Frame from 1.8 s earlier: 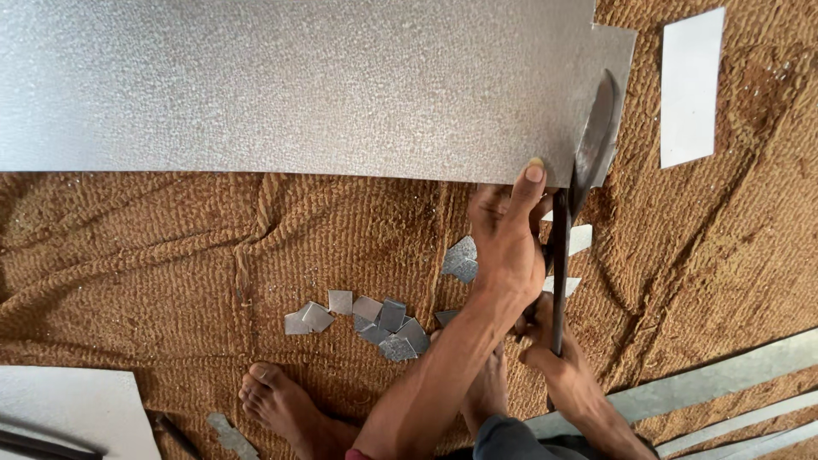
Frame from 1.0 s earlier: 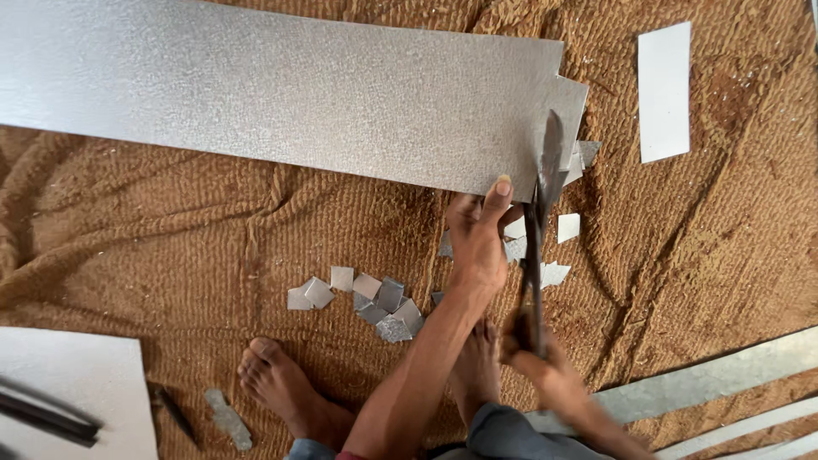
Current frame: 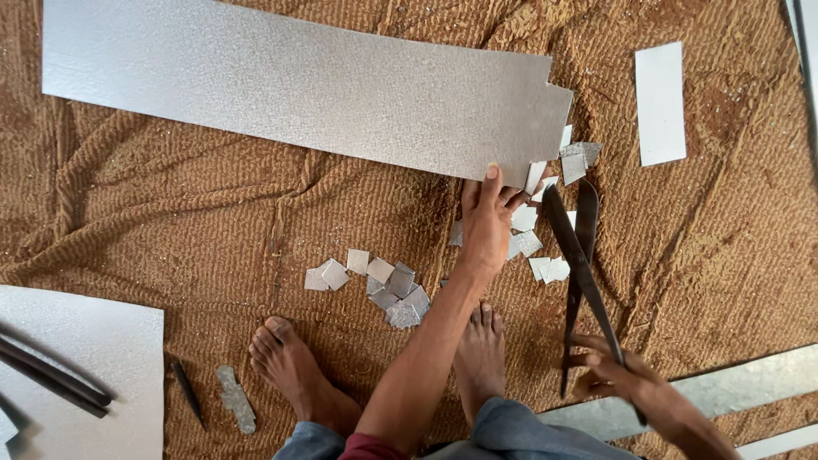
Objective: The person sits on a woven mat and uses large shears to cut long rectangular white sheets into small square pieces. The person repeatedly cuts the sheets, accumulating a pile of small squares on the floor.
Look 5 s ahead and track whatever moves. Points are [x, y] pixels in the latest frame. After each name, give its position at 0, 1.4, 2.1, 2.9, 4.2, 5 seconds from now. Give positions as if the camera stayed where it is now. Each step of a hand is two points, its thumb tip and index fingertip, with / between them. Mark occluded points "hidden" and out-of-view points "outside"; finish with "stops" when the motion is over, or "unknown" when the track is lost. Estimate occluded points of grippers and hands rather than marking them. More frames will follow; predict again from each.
long silver metal sheet: [307, 87] [476, 131] [445, 18] [390, 47] [390, 68] [412, 77]
left hand: [494, 175]/[495, 156] [425, 184]/[425, 177] [288, 137]/[250, 99] [402, 153]/[395, 163] [393, 205]/[369, 187] [475, 201]/[478, 196]
right hand: [597, 355]/[581, 347] [548, 260]/[545, 232] [477, 334]/[462, 302] [514, 139]/[514, 78] [477, 178]/[492, 157] [558, 382]/[625, 365]

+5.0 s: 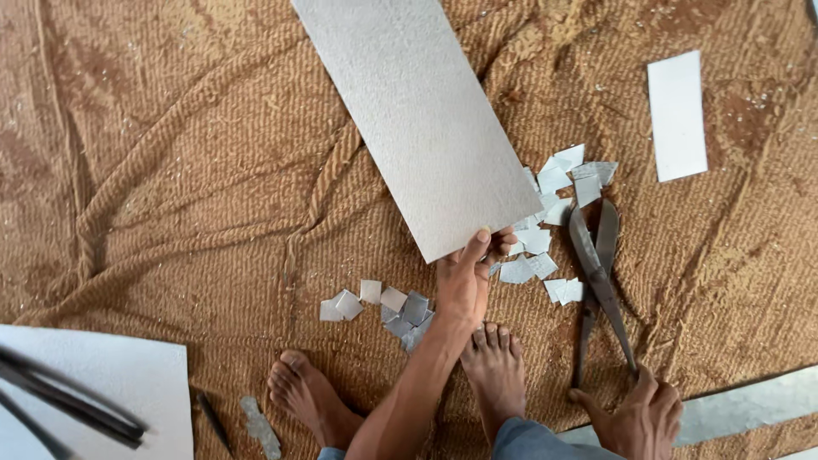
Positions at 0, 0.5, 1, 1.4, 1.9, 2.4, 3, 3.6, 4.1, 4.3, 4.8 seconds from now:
long silver metal sheet: [415, 109] [413, 95] [419, 104] [423, 110] [427, 132] [430, 140] [430, 143] [429, 142] [421, 137] [414, 138] [433, 147]
large dark metal shears: [598, 279] [579, 294] [578, 327] [550, 302] [547, 284] [549, 290] [548, 291] [545, 275] [544, 300] [520, 309] [494, 280]
left hand: [486, 232]/[488, 222] [497, 232]/[500, 226] [499, 231]/[507, 230] [500, 236]/[504, 240] [499, 243]/[499, 245] [498, 247]/[499, 248] [499, 252]/[501, 251] [445, 260]/[456, 264] [427, 244]/[441, 257] [408, 236]/[426, 249] [424, 244]/[442, 259]
right hand: [580, 396]/[649, 377] [574, 414]/[560, 387] [573, 423]/[579, 416] [565, 424]/[562, 367] [558, 418]/[556, 350] [544, 379]/[545, 374] [541, 380]/[561, 407] [545, 382]/[550, 395] [571, 403]/[565, 362] [579, 402]/[568, 352] [562, 381]/[557, 334]

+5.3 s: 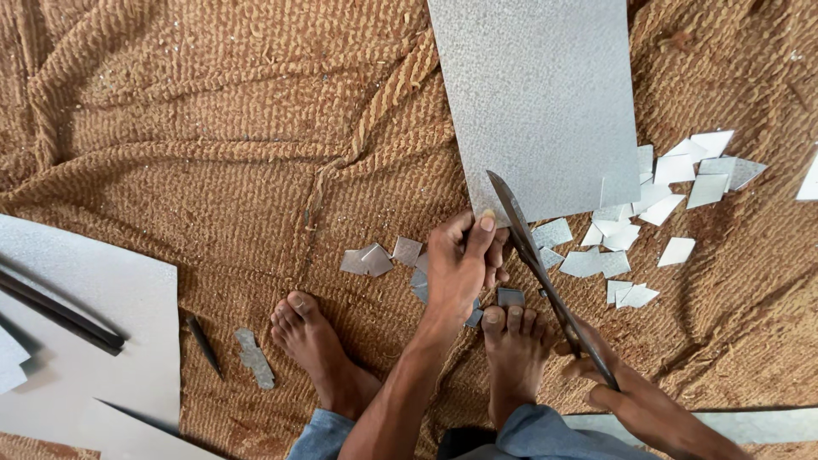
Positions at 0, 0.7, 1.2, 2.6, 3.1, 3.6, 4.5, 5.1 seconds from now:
long silver metal sheet: [539, 100] [535, 102] [530, 95] outside [357, 77] [356, 95] [359, 107] [408, 94]
large dark metal shears: [534, 259] [532, 266] [528, 258] [460, 194] [450, 211] [457, 213] [482, 227] [507, 237]
small square metal offcut: hidden hidden hidden hidden hidden hidden [343, 258] [402, 262]
left hand: [490, 216]/[502, 237] [488, 219]/[504, 237] [490, 216]/[505, 233] [315, 227]/[311, 220] [342, 218]/[345, 216] [345, 218]/[349, 219] [368, 239]/[364, 222] [431, 257]/[422, 250]
right hand: [588, 397]/[579, 328] [575, 383]/[573, 379] [584, 375]/[578, 375] [570, 260]/[557, 227] [559, 286]/[536, 236] [580, 298]/[563, 262] [596, 299]/[601, 305] [632, 310]/[618, 291]

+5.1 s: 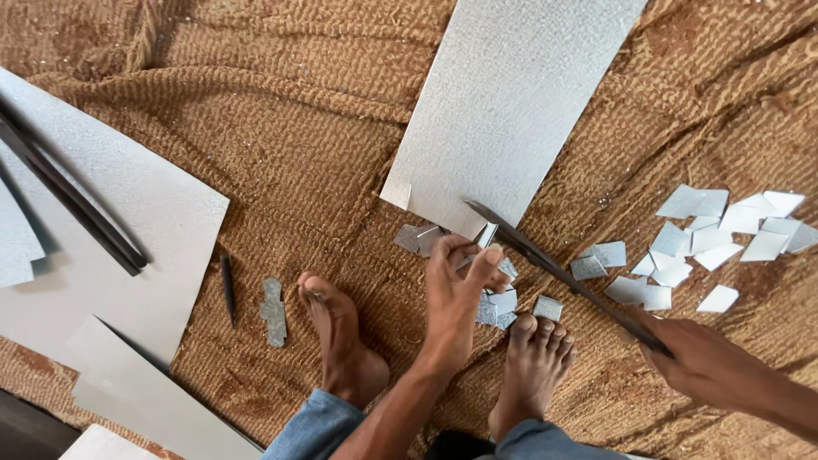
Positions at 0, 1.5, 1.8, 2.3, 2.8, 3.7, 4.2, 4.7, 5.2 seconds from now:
long silver metal sheet: [511, 87] [517, 95] [519, 98] [517, 98] [525, 83] [645, 95] outside outside [656, 7]
large dark metal shears: [537, 256] [545, 263] [537, 270] [527, 266] [521, 259] [638, 308] [646, 264] [665, 295] [690, 292]
small square metal offcut: [487, 235] [491, 241] [500, 240] [489, 239] [384, 173] [172, 41] stops
left hand: [492, 246]/[475, 240] [481, 249]/[515, 261] [485, 250]/[511, 264] [480, 242]/[487, 263] [490, 238]/[493, 228] [579, 215]/[569, 218] [578, 226]/[569, 235] [773, 199]/[751, 189] [772, 216]/[752, 204]
right hand: [649, 350]/[636, 330] [621, 363]/[626, 352] [596, 385]/[585, 365] [585, 377]/[584, 377] [584, 376]/[589, 378] [584, 417]/[555, 394] [612, 395]/[606, 355] [576, 384]/[595, 362] [602, 380]/[606, 347]

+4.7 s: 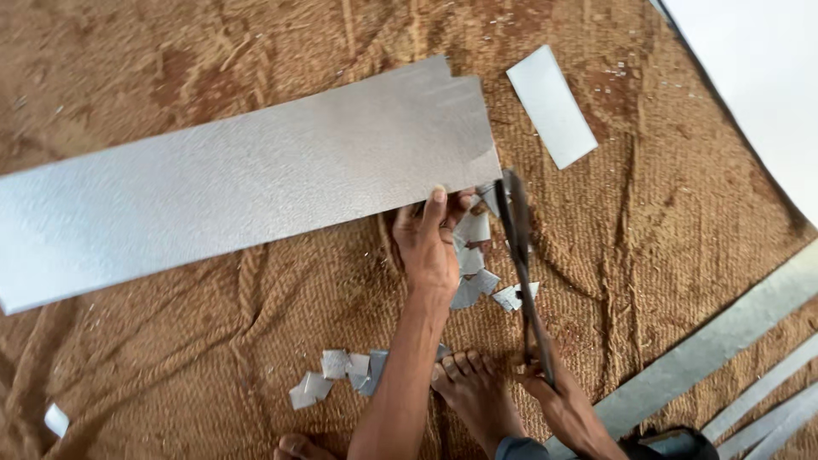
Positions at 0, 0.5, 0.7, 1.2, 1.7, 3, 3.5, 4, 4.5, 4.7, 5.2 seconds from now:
long silver metal sheet: [249, 181] [275, 178] [283, 184] [293, 183] [296, 188] [388, 138] [356, 141] [234, 192] [238, 193] stops
large dark metal shears: [520, 256] [517, 249] [519, 248] [521, 256] [515, 260] [462, 230] [492, 262] [542, 272] [567, 277] stops
small square metal offcut: hidden hidden hidden hidden hidden hidden hidden hidden [482, 210] [485, 223] [489, 232]
left hand: [443, 196]/[441, 191] [460, 198]/[455, 194] [466, 211]/[456, 204] [464, 218]/[459, 213] [461, 223]/[452, 216] [447, 198]/[437, 189] [428, 204]/[424, 198] [445, 222]/[428, 202] [447, 223]/[436, 212] [441, 229]/[439, 228] [440, 237]/[434, 238]
right hand: [524, 376]/[533, 340] [521, 365]/[510, 334] [518, 367]/[511, 332] [517, 370]/[520, 327] [518, 359]/[512, 367] [509, 364]/[498, 330] [533, 388]/[512, 338] [574, 358]/[558, 356] [483, 217]/[487, 215] [478, 238]/[486, 237] [498, 234]/[498, 236]

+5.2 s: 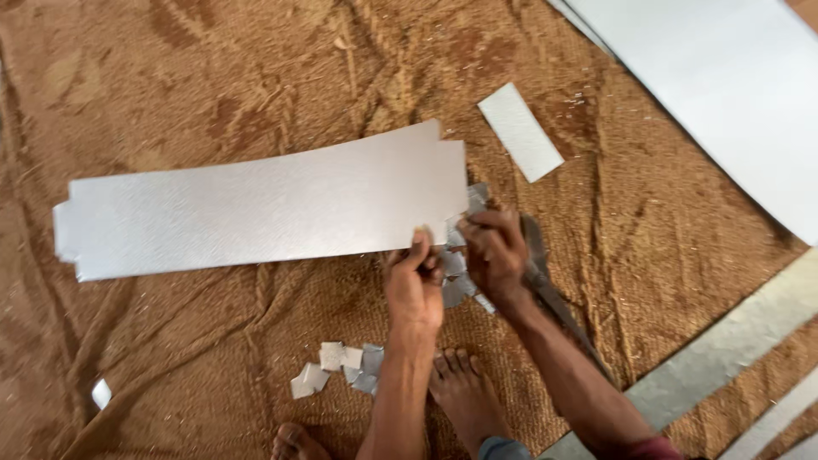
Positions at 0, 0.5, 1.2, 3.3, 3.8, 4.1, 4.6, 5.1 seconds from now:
long silver metal sheet: [266, 208] [258, 214] [262, 210] [743, 6] outside hidden hidden hidden
right hand: [465, 230]/[464, 230] [458, 242]/[453, 243] [463, 241]/[465, 245] outside unknown

